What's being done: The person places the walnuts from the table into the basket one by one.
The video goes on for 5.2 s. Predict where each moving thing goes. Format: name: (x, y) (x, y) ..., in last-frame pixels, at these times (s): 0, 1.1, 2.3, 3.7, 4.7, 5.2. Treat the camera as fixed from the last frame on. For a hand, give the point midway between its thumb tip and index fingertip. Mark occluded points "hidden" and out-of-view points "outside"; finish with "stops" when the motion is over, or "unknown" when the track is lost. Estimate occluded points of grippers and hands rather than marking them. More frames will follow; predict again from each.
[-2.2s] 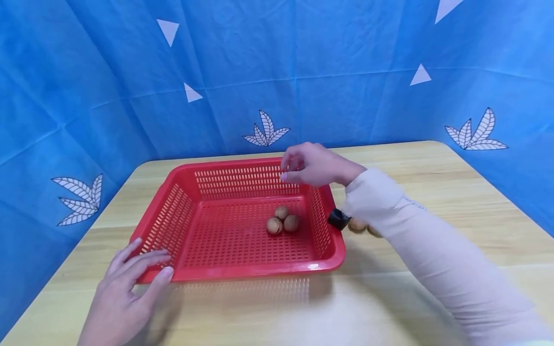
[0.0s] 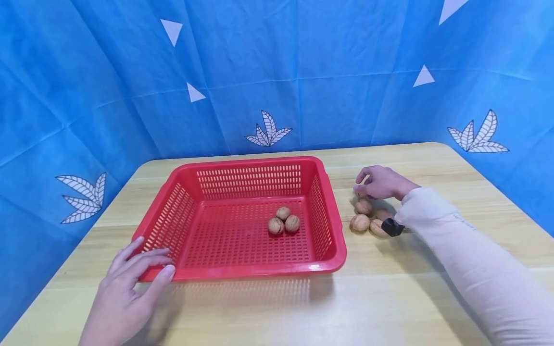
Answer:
brown walnut: (360, 190) (347, 177) (327, 158) (280, 172) (274, 188) (281, 195)
right hand: (353, 188) (342, 175) (320, 155) (273, 171) (266, 188) (269, 205)

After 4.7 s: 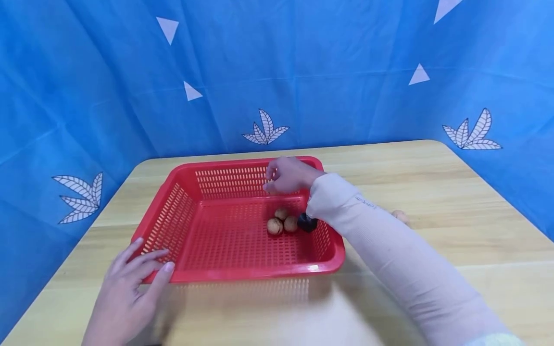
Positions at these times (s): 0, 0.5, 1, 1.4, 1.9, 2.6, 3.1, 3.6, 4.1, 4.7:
brown walnut: (272, 189) (279, 196) (286, 202) (291, 201) stops
right hand: (264, 189) (267, 205) (274, 207) (282, 203) (275, 193) (305, 170) (336, 172) (349, 193) (350, 202) (349, 196)

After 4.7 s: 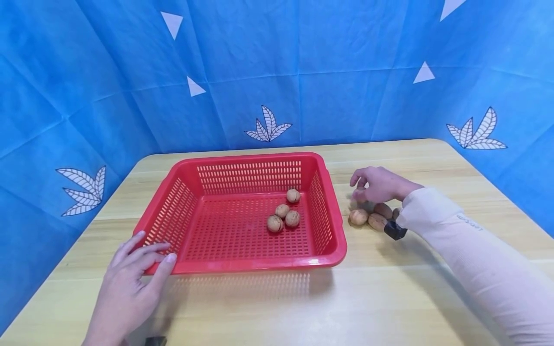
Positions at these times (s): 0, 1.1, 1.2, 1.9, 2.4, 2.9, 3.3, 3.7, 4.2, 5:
brown walnut: (360, 195) (347, 179) (346, 178) (333, 167) (322, 165) (304, 169) (292, 170) (278, 176) (268, 187) (272, 194)
right hand: (350, 192) (337, 175) (336, 174) (323, 164) (310, 161) (291, 164) (281, 167) (267, 173) (259, 186) (265, 195)

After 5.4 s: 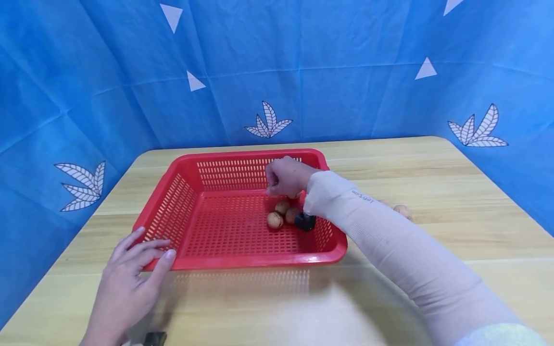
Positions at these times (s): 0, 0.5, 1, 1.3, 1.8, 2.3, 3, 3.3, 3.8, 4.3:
brown walnut: (402, 212) (402, 212) (402, 212) (402, 212) (402, 212) (402, 212) (406, 217) (403, 218) (398, 208) (384, 192)
right hand: (266, 193) (264, 191) (259, 176) (263, 165) (305, 150) (356, 172) (391, 208) (395, 218) (389, 207) (375, 192)

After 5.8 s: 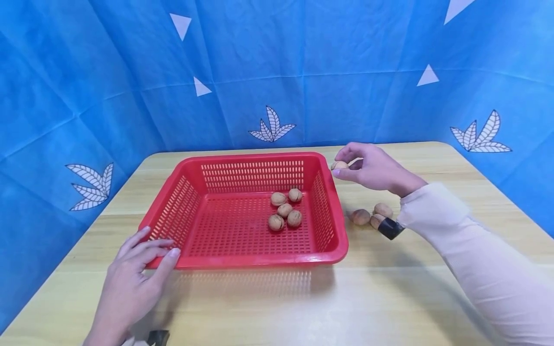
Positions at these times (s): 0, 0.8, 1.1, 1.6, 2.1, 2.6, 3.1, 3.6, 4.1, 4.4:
brown walnut: (340, 168) (312, 171) (301, 172) (284, 169) (265, 166) (258, 191) (254, 208) (257, 212) (261, 222) (261, 222)
right hand: (332, 169) (304, 172) (293, 173) (273, 170) (255, 167) (248, 196) (247, 220) (248, 224) (244, 219) (243, 210)

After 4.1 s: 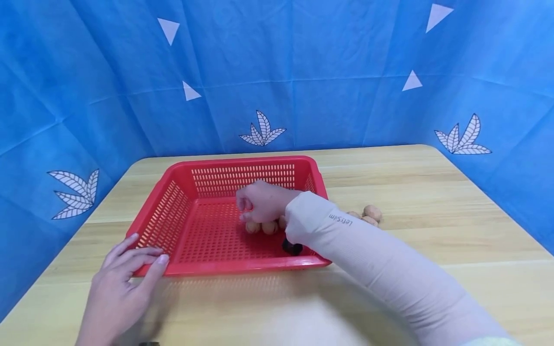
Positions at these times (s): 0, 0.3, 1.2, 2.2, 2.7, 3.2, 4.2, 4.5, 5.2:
brown walnut: (372, 213) (372, 213) (372, 213) (372, 213) (372, 213) (374, 211) (369, 195) (362, 190) (341, 174)
right hand: (235, 223) (234, 214) (265, 174) (348, 182) (362, 195) (364, 205) (361, 191) (353, 184) (331, 169)

